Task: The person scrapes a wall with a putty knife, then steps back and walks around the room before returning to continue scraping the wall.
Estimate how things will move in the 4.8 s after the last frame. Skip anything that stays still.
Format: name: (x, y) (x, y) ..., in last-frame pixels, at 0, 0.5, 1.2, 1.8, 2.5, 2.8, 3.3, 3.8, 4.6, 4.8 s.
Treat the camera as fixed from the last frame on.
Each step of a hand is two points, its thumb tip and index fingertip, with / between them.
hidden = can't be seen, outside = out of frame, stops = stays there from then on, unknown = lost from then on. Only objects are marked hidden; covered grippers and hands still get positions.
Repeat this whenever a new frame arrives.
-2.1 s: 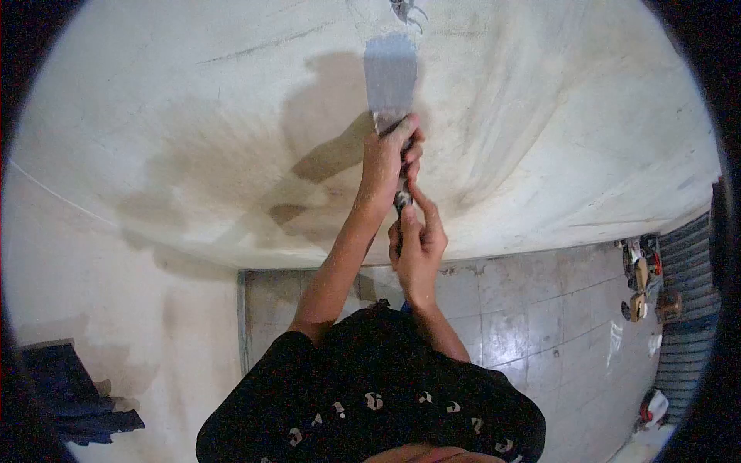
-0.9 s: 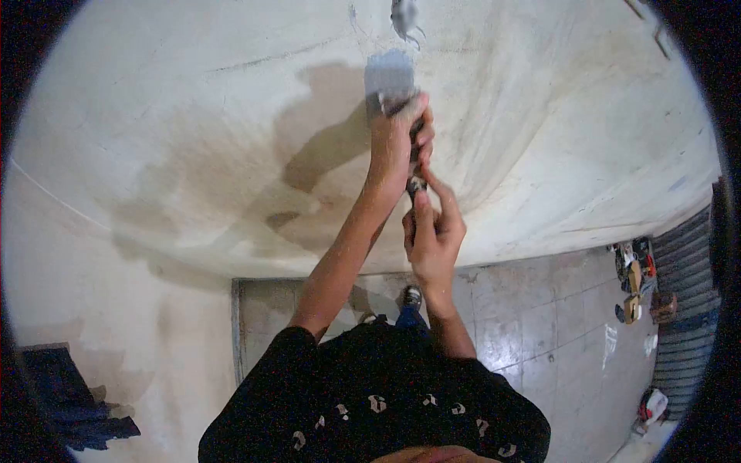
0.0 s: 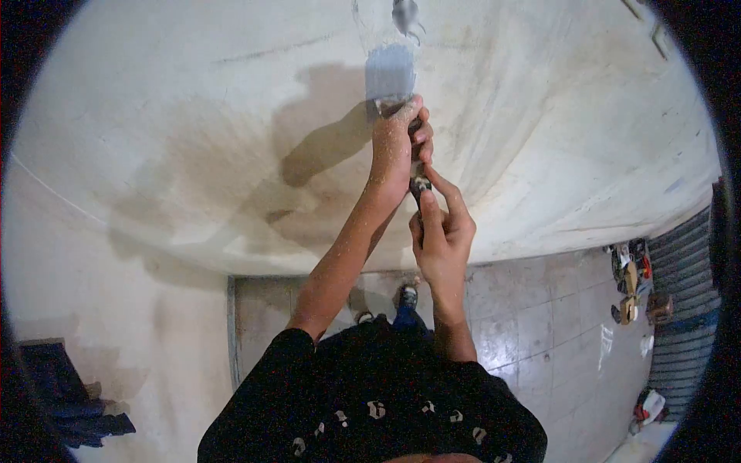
metal putty knife with dark handle: (416, 162) (414, 152) (419, 138) (415, 150) (415, 132) (417, 124) (418, 131) (413, 152) (408, 143) (409, 135)
left hand: (419, 101)/(421, 123) (423, 84)/(423, 110) (426, 76)/(427, 102) (423, 82)/(426, 108) (421, 63)/(425, 91) (422, 59)/(427, 86) (423, 60)/(427, 84) (419, 77)/(424, 100) (423, 62)/(424, 89) (424, 66)/(424, 93)
right hand: (425, 192)/(423, 171) (422, 181)/(422, 159) (428, 176)/(425, 154) (427, 181)/(424, 158) (426, 168)/(424, 146) (425, 165)/(423, 142) (427, 163)/(426, 139) (424, 182)/(423, 158) (417, 166)/(417, 139) (419, 170)/(419, 145)

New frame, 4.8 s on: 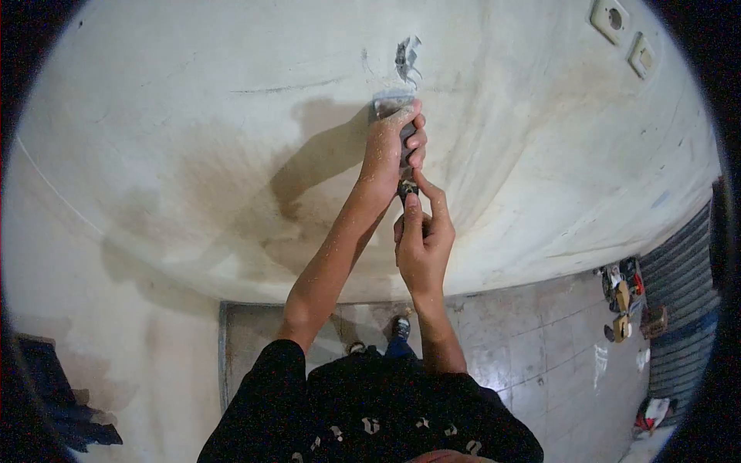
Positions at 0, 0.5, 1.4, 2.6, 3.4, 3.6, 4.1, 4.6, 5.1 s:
metal putty knife with dark handle: (406, 168) (414, 169) (410, 184) (418, 157) (421, 155) (398, 216) (441, 339) (452, 375) (397, 331)
left hand: (420, 109)/(419, 132) (424, 108)/(422, 129) (421, 117)/(421, 137) (426, 90)/(427, 112) (427, 83)/(427, 105) (399, 168)/(403, 185) (300, 415)/(309, 419) (376, 382)/(378, 385) (367, 348)/(374, 345)
right hand: (414, 197)/(414, 176) (418, 198)/(415, 178) (420, 205)/(417, 185) (427, 188)/(422, 168) (430, 183)/(427, 164) (405, 240)/(405, 224) (456, 393)/(462, 391) (449, 383)/(453, 381) (406, 340)/(404, 331)

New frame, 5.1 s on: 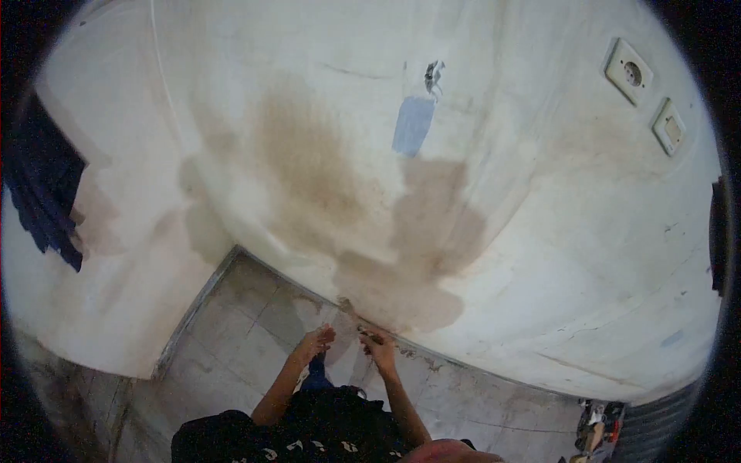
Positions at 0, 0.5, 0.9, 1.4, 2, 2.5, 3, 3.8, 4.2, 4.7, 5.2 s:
metal putty knife with dark handle: (359, 324) (328, 264) (373, 202) (373, 192) (375, 195) (374, 196) (375, 198) (374, 199) (375, 195) (371, 200) (372, 185)
left hand: (326, 324)/(334, 329) (321, 232)/(340, 243) (382, 156)/(397, 166) (385, 150)/(395, 164) (395, 153)/(396, 170) (394, 154)/(396, 173) (392, 154)/(394, 174) (392, 155)/(393, 174) (394, 150)/(394, 168) (392, 157)/(395, 175) (394, 139)/(395, 159)
right hand: (362, 336)/(365, 328) (330, 287)/(341, 276) (365, 227)/(380, 219) (368, 219)/(381, 207) (367, 221)/(382, 209) (366, 220)/(381, 211) (368, 222)/(383, 212) (368, 221)/(382, 212) (369, 217)/(383, 209) (364, 223)/(377, 215) (362, 212)/(376, 206)

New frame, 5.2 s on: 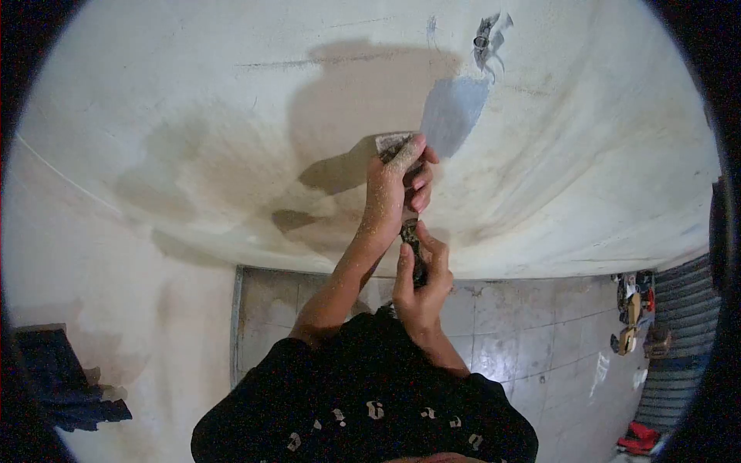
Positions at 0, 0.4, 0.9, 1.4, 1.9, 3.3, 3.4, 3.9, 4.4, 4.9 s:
metal putty knife with dark handle: (408, 213) (404, 222) (404, 205) (402, 227) (402, 223) (397, 229) (397, 228) (398, 226) (399, 231) (396, 235)
left hand: (420, 135)/(429, 164) (416, 151)/(424, 177) (419, 126)/(426, 155) (416, 157)/(423, 182) (416, 158)/(421, 183) (412, 165)/(417, 189) (413, 165)/(418, 188) (417, 159)/(419, 186) (415, 162)/(418, 188) (414, 174)/(415, 199)
right hand: (406, 251)/(419, 233) (405, 251)/(416, 233) (402, 245)/(414, 225) (401, 257)/(413, 240) (400, 254)/(413, 235) (395, 257)/(409, 239) (395, 257)/(409, 238) (396, 252)/(410, 234) (397, 261)/(407, 242) (393, 262)/(405, 246)

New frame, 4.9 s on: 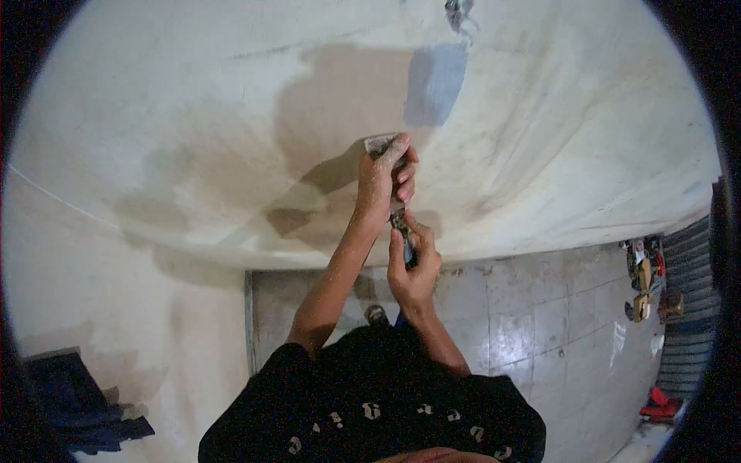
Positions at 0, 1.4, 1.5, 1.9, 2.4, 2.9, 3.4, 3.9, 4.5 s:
metal putty knife with dark handle: (397, 204) (402, 202) (404, 192) (400, 205) (399, 208) (401, 207) (401, 210) (405, 204) (404, 186)
left hand: (407, 137)/(412, 164) (411, 128)/(415, 154) (415, 127)/(418, 155) (409, 135)/(414, 162) (409, 131)/(413, 161) (410, 133)/(414, 161) (413, 139)/(416, 167) (414, 135)/(420, 160) (413, 109)/(418, 138)
right hand: (397, 234)/(408, 215) (402, 231)/(411, 212) (404, 223)/(412, 204) (401, 231)/(410, 213) (399, 230)/(409, 213) (402, 230)/(412, 215) (403, 232)/(415, 216) (404, 227)/(415, 211) (405, 217)/(417, 198)

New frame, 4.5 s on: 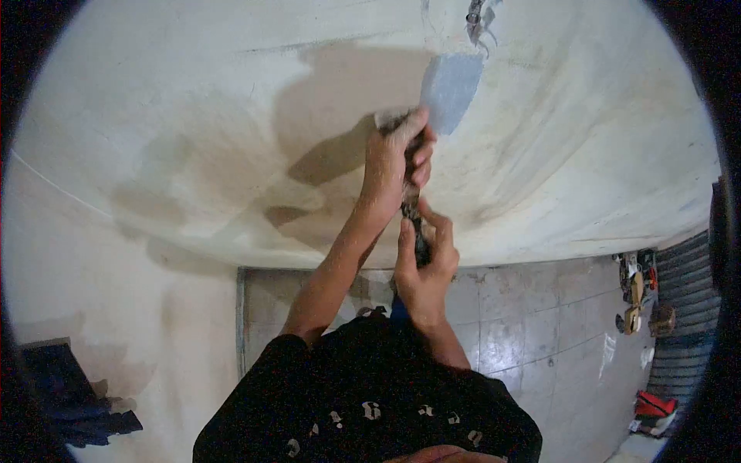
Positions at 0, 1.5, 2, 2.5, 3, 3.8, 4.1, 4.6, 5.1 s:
metal putty knife with dark handle: (409, 192) (408, 200) (411, 197) (413, 184) (412, 184) (418, 184) (419, 179) (420, 176) (414, 189)
left hand: (424, 112)/(427, 143) (427, 120)/(426, 149) (429, 114)/(431, 141) (415, 112)/(440, 131) (418, 102)/(434, 133) (428, 91)/(438, 125) (429, 91)/(437, 127) (429, 79)/(439, 118) (423, 97)/(431, 130)
right hand: (408, 225)/(421, 206) (405, 234)/(420, 215) (407, 232)/(423, 211) (410, 222)/(425, 198) (409, 220)/(421, 196) (416, 223)/(430, 196) (414, 219)/(429, 193) (418, 215)/(432, 190) (412, 226)/(423, 203)

